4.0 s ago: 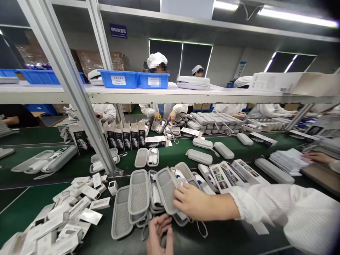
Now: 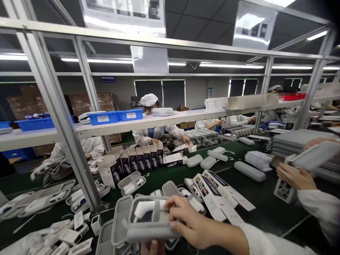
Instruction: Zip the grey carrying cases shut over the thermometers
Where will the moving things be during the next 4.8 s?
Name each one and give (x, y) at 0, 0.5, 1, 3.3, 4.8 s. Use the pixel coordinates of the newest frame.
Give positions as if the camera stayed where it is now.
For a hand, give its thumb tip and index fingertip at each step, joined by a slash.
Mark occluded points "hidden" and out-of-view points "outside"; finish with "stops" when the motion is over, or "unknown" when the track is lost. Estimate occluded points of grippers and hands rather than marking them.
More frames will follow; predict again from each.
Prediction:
grey zippered carrying case: (151, 218) (161, 244) outside outside outside
right hand: (173, 224)/(173, 223) (282, 185)/(262, 188) outside outside/(159, 249) outside

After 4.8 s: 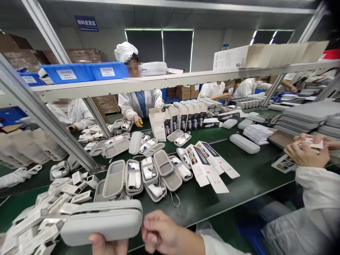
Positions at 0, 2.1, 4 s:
grey zippered carrying case: (102, 222) (197, 130) (190, 139)
left hand: (92, 229)/(107, 206) (172, 154)/(172, 157) unknown
right hand: (143, 227)/(148, 234) (190, 130)/(191, 129) (157, 233)/(152, 227)

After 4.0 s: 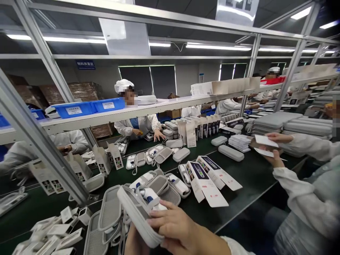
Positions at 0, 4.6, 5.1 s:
grey zippered carrying case: (141, 212) (188, 148) (188, 148)
grey zippered carrying case: hidden (156, 189) (150, 202)
right hand: (161, 249)/(156, 245) (154, 173)/(155, 178) unknown

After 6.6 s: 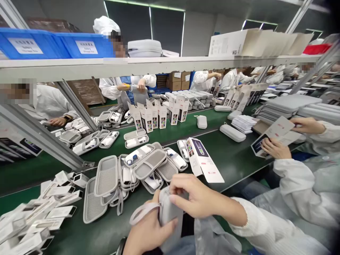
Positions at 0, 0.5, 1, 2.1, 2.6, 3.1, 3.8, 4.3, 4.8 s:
grey zippered carrying case: (170, 216) (157, 197) (154, 194) (185, 126) (193, 126) stops
grey zippered carrying case: (136, 138) (136, 138) (136, 138) (136, 138) (161, 117) (136, 104) outside (124, 244) hidden
left hand: (173, 220)/(167, 204) (166, 194)/(160, 177) (162, 200)/(159, 181) unknown
right hand: (172, 200)/(172, 197) (165, 179)/(158, 170) (164, 179)/(170, 180) (187, 120)/(189, 122) (160, 140)/(158, 138) (166, 116)/(168, 119) (171, 208)/(164, 195) (169, 208)/(163, 220) (166, 201)/(178, 212)

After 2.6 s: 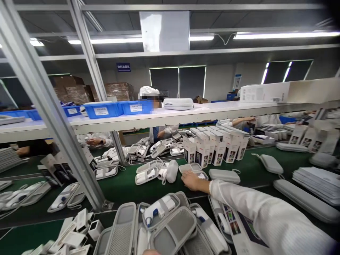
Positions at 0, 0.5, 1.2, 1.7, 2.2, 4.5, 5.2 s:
grey zippered carrying case: (192, 172) (186, 218) hidden hidden hidden (262, 250) (262, 250)
right hand: (185, 186)/(183, 183) (197, 166)/(200, 170) outside outside outside (209, 249)/outside outside

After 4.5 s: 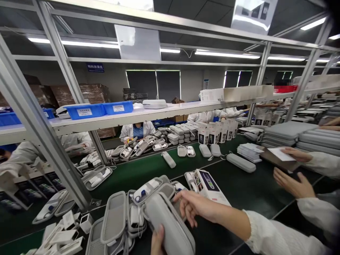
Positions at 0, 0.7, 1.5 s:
grey zippered carrying case: (169, 223) (149, 219) (180, 230)
left hand: (159, 221)/(164, 219) (142, 224)/(149, 214) (187, 239)/(178, 225)
right hand: (180, 192)/(178, 204) (171, 232)/(168, 239) (180, 206)/(191, 213)

